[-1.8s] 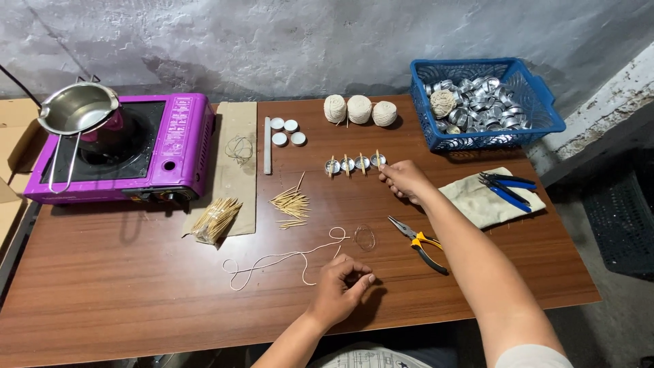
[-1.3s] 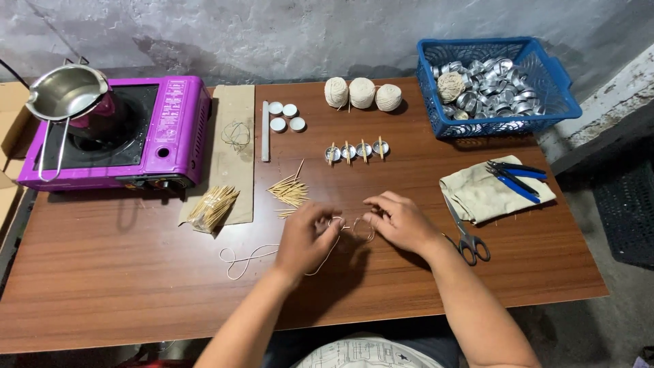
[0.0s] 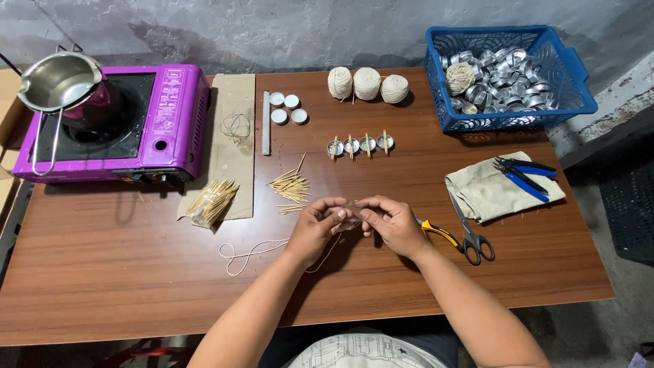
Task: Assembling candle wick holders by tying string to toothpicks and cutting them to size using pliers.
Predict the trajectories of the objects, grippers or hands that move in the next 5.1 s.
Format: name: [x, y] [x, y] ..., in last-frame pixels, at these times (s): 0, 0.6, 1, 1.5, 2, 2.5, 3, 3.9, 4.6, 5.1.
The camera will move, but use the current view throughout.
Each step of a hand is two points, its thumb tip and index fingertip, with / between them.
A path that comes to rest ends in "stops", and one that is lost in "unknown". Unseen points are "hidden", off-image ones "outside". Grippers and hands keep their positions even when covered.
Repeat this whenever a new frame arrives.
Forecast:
coil of thin wire: [349, 215] [342, 213] [335, 216] [328, 214] [340, 216] [336, 217] [342, 216] [375, 210] [367, 221] hidden
left hand: [344, 210]/[345, 200] [328, 203]/[331, 194] [323, 200]/[326, 193] [318, 198]/[315, 189] [334, 204]/[331, 196] [328, 203]/[323, 192] [337, 206]/[336, 194] [337, 210]/[340, 201] [335, 224]/[333, 223] [349, 223]/[351, 220]
right hand: [361, 209]/[355, 205] [360, 216]/[360, 210] [375, 198]/[374, 197] [405, 178]/[401, 188] [348, 217]/[342, 215] [424, 173]/[416, 175] [345, 219]/[344, 219] [375, 197]/[373, 196] [371, 213]/[368, 200] [352, 222]/[346, 213]

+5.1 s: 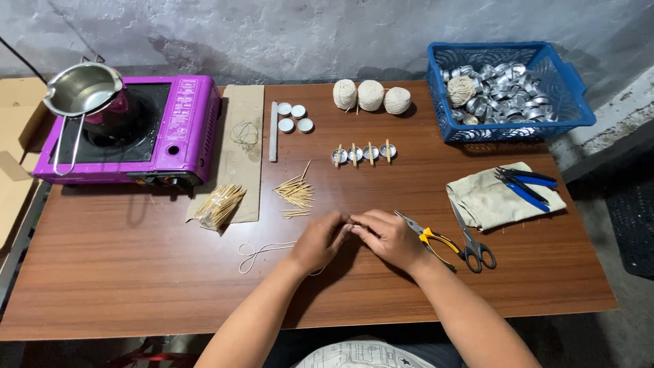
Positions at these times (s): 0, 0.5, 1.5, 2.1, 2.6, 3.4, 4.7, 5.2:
white cotton string: [281, 245] [308, 271] [303, 249] [304, 249] [307, 260] [311, 273] [282, 246] [281, 246]
pair of wooden toothpicks: hidden hidden hidden hidden [326, 200] [338, 211] [356, 222] [356, 222]
left hand: [351, 228]/[353, 225] [333, 220]/[337, 211] [290, 200]/[290, 189] [283, 192]/[283, 192] [328, 207]/[332, 201] [338, 219]/[341, 213] [356, 236]/[358, 225] [357, 238]/[360, 225]
right hand: [354, 227]/[348, 218] [354, 226]/[351, 225] [352, 248]/[343, 242] [354, 247]/[345, 239] [360, 234]/[352, 230] [364, 241]/[355, 229] [367, 216]/[363, 212] [367, 215]/[364, 211]

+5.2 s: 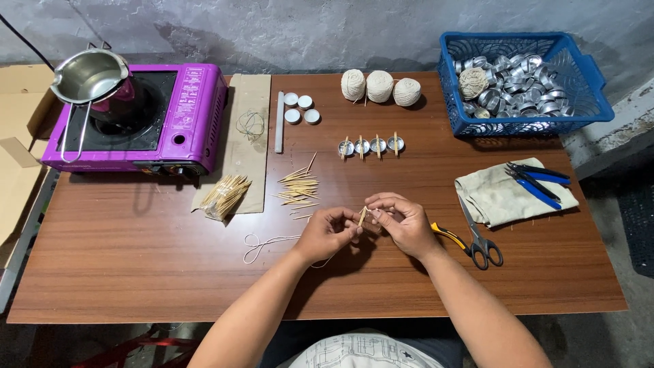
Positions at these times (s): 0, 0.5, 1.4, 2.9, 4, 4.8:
left hand: [362, 232]/[366, 219] [361, 232]/[365, 220] [356, 223]/[356, 216] [354, 220]/[358, 207] [363, 232]/[357, 223] [362, 226]/[363, 220]
right hand: [374, 209]/[370, 206] [369, 213]/[364, 209] [366, 219]/[360, 212] [375, 220]/[365, 218] [363, 215]/[362, 223] [366, 211]/[369, 220]

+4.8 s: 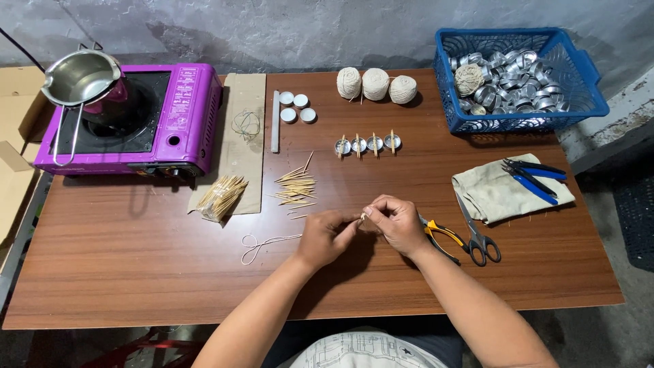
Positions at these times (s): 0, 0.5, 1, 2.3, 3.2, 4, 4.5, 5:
pair of wooden toothpicks: [363, 216] [356, 209] [352, 205] [350, 204] [351, 206] [343, 199] [343, 200] [348, 202]
black-handled scissors: [476, 237] [476, 237] [476, 237] [378, 263] [375, 256] [479, 238] [480, 246] [480, 246]
left hand: [360, 223]/[361, 218] [351, 215]/[352, 211] [349, 213]/[350, 211] [344, 215]/[347, 212] [344, 215]/[346, 214] [341, 208]/[341, 210] stops
right hand: [364, 208]/[368, 217] [367, 210]/[366, 215] [466, 204]/[463, 194] [389, 284]/[367, 272] [374, 272]/[367, 261] [485, 259]/[481, 246] [395, 202]/[394, 187] [369, 203]/[366, 187]

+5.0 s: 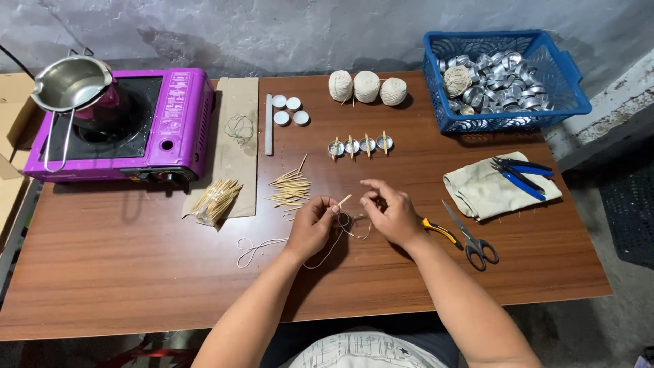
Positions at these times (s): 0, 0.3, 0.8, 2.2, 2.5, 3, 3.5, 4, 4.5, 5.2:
coil of thin wire: [359, 227] [357, 237] [362, 245] [370, 243] [371, 242] [370, 240] [370, 241] [374, 245] [373, 241] [370, 241]
right hand: [363, 203]/[360, 187] [353, 213]/[343, 190] [352, 220]/[342, 201] [356, 216]/[350, 208] [357, 213]/[354, 199] [354, 209]/[350, 206] [360, 211]/[353, 209] [366, 214]/[348, 203] [353, 208]/[341, 197] [355, 207]/[344, 202]

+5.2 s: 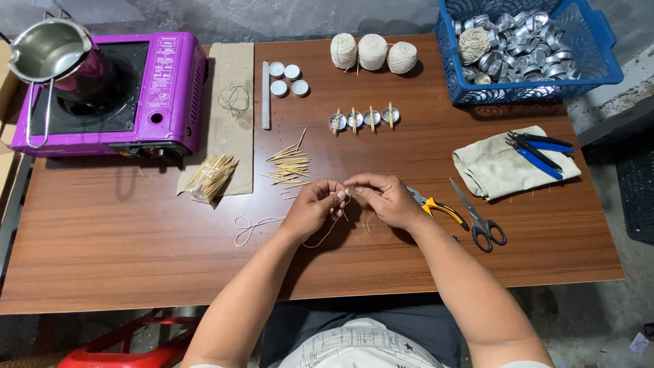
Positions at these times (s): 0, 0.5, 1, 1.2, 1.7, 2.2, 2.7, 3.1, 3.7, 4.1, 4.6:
right hand: [355, 185]/[344, 180] [354, 201]/[349, 192] [355, 202]/[351, 193] [356, 202]/[353, 195] [357, 202]/[351, 200] [355, 201]/[350, 199] [355, 194]/[356, 195] [357, 192]/[356, 195] [353, 192]/[354, 190] [354, 188]/[352, 188] [352, 189]/[348, 187]

